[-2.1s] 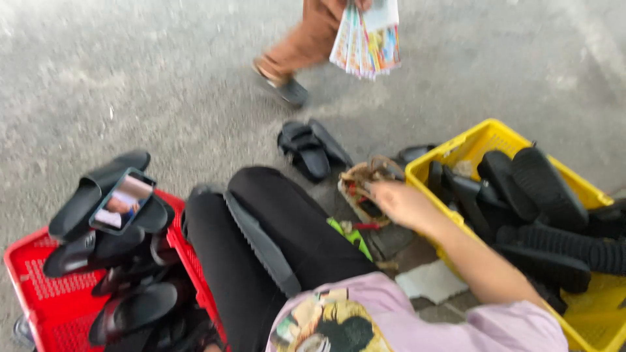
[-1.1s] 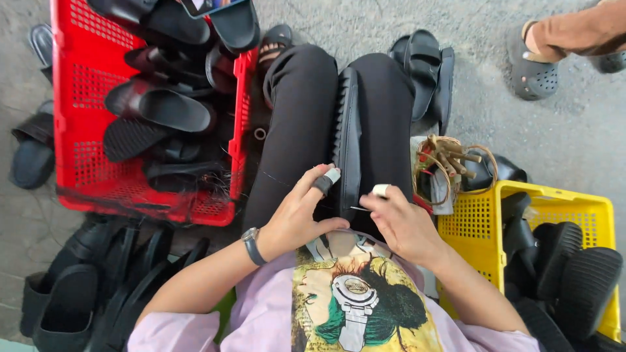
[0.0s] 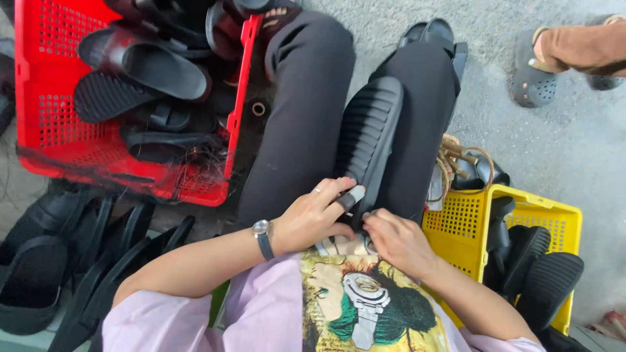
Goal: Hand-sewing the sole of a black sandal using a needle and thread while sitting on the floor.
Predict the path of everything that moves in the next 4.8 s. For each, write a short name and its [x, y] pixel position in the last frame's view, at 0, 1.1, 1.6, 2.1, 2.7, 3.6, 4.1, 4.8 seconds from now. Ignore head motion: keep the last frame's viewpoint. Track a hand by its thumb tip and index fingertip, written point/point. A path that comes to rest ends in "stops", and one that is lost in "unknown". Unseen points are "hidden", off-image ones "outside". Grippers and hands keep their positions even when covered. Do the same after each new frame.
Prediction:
black sandal with ridged sole: [370, 147] [371, 154] [380, 161] [371, 158] [368, 144] [370, 141] [369, 144] [368, 147]
sewing awl needle: [370, 219] [397, 257] [399, 247] [392, 237] [385, 225] [369, 210] [372, 210] [386, 225]
thin black sewing thread: hidden [299, 212] [299, 222] [292, 206] [360, 171] [301, 185] [277, 190] [294, 197]
left hand: [359, 235]/[351, 197] [368, 239]/[355, 240] [386, 276]/[378, 270] [360, 240]/[335, 218] [360, 116]/[365, 145] [363, 220]/[342, 199] [349, 228]/[341, 185] [359, 240]/[341, 239]
right hand: [368, 228]/[364, 218] [408, 263]/[395, 243] [385, 256]/[377, 239] [436, 250]/[443, 247] [380, 223]/[370, 217] [369, 219]/[368, 206] [374, 221]/[369, 203] [397, 239]/[383, 228]

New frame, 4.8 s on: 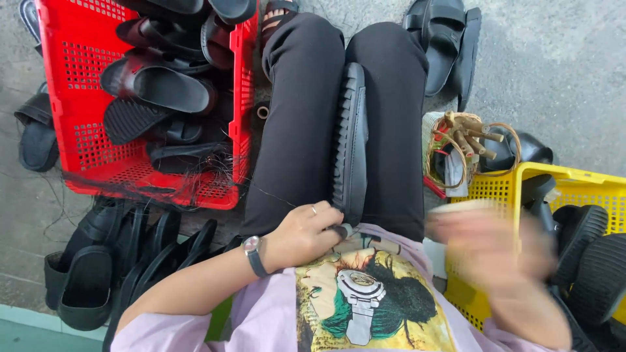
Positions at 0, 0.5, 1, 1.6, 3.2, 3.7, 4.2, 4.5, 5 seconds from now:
black sandal with ridged sole: [350, 143] [353, 138] [348, 132] [350, 128] [354, 148] [355, 138] [353, 139] stops
sewing awl needle: [375, 221] [386, 231] [372, 201] [361, 198] hidden [379, 218] [373, 203] [361, 203] [364, 203]
thin black sewing thread: [280, 199] [401, 200] [313, 171] [268, 164] [273, 200] [275, 180] [277, 159] [275, 166] [265, 193]
left hand: [347, 238]/[332, 237] [338, 196]/[323, 210] [300, 128]/[300, 114] [351, 211]/[330, 182] [351, 235]/[328, 228] [345, 137]/[346, 169] [352, 211]/[330, 186] [354, 214]/[333, 181] [339, 212]/[334, 183]
right hand: [388, 234]/[371, 224] [380, 233]/[369, 220] [386, 209]/[360, 195] [367, 210]/[353, 194] unknown

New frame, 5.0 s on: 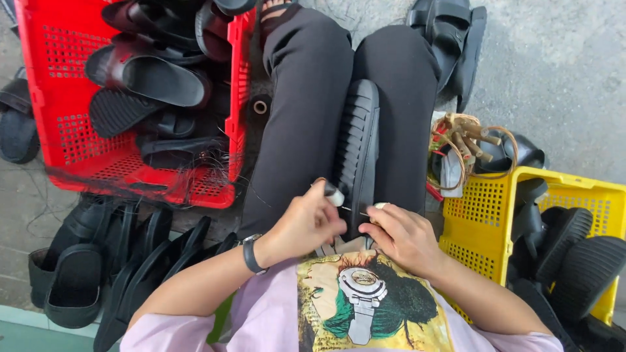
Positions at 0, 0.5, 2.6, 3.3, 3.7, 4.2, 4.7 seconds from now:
sewing awl needle: [368, 214] [400, 229] hidden [384, 226] [380, 209] [368, 208] [372, 210]
thin black sewing thread: [266, 201] [287, 201] [275, 201] [349, 177] [311, 175] [269, 174] [263, 193]
left hand: [342, 223]/[336, 192] [366, 235]/[351, 235] [354, 245]/[325, 232] [332, 101]/[342, 122] [356, 221]/[351, 171] [357, 222]/[335, 195] [351, 221]/[337, 191]
right hand: [366, 225]/[367, 208] [404, 246]/[388, 230] [576, 194]/[565, 182] [381, 223]/[372, 213] [391, 219]/[370, 204] [375, 218]/[365, 200] [388, 221]/[361, 206]

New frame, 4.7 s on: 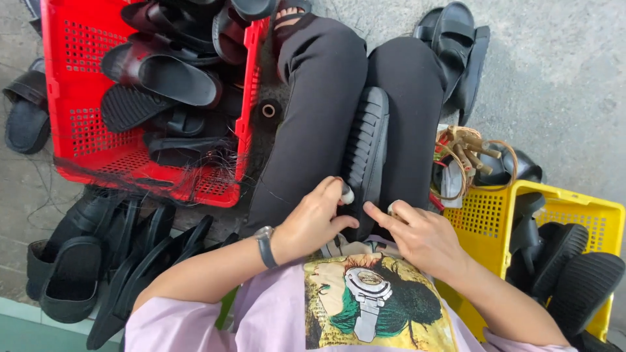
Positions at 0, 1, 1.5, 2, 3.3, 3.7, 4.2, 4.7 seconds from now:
sewing awl needle: [378, 212] [395, 239] [394, 243] [383, 214] [389, 219] [391, 220] [404, 218] [397, 214]
thin black sewing thread: [272, 192] hidden hidden [275, 182] [274, 201] [288, 201] [289, 198] [399, 201]
left hand: [356, 223]/[343, 193] [384, 280]/[392, 248] [377, 276]/[385, 239] [359, 228]/[361, 170] [357, 221]/[355, 197] [365, 231]/[345, 239] [367, 236]/[342, 237] [360, 224]/[330, 218]
right hand: [392, 223]/[367, 207] [395, 266]/[393, 236] [380, 256]/[384, 225] [390, 225]/[367, 206] [394, 231]/[388, 221] [399, 234]/[391, 221] [428, 231]/[420, 214] [550, 189]/[555, 182]

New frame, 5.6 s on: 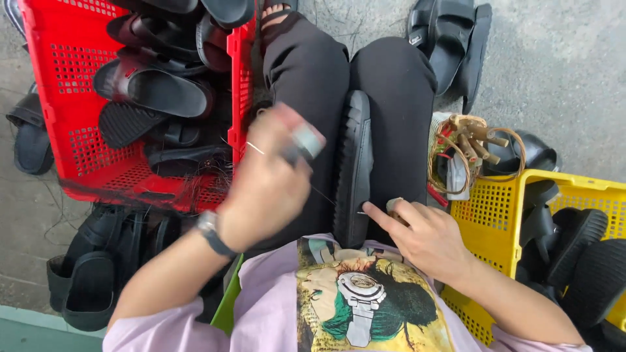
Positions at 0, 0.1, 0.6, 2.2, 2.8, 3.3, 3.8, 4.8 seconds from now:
sewing awl needle: [378, 214] [377, 214] [365, 212] [412, 210] [384, 219] [380, 210] [367, 211] hidden
thin black sewing thread: [321, 194] [276, 170] hidden [379, 214] [332, 164] [273, 165] hidden hidden
left hand: [325, 168]/[307, 152] [349, 220]/[346, 170] [349, 235]/[326, 213] [336, 234]/[313, 233] [322, 82]/[321, 115] [353, 221]/[350, 169] [345, 241]/[344, 229] [355, 234]/[328, 221]
right hand: [391, 224]/[365, 207] [396, 225]/[367, 207] [369, 222]/[363, 205] [440, 223]/[429, 193] [383, 218]/[370, 204] [392, 221]/[368, 205] [369, 217]/[365, 202] [563, 190]/[560, 178]

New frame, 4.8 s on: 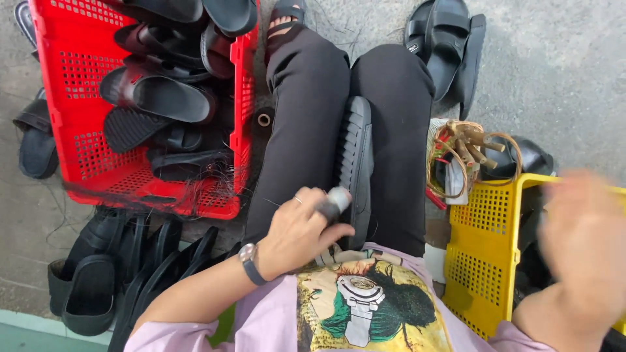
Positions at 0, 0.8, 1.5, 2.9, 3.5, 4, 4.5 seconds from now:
black sandal with ridged sole: [355, 170] [356, 168] [358, 168] [356, 170] [357, 183] [357, 178] [360, 175]
sewing awl needle: hidden [383, 204] [367, 200] [378, 204] [375, 217] [367, 207] [367, 205]
thin black sewing thread: hidden [322, 167] [328, 198] hidden hidden hidden hidden
left hand: [354, 234]/[328, 221] [292, 100]/[271, 110] [345, 219]/[328, 221] [354, 219]/[352, 163] [353, 234]/[347, 182] [348, 224]/[328, 203] [345, 215]/[341, 204]
right hand: [556, 190]/[553, 178] [390, 215]/[371, 194] [368, 211]/[366, 195] [392, 214]/[367, 198] [379, 226]/[364, 209] [376, 215]/[362, 198] [379, 221]/[365, 205]

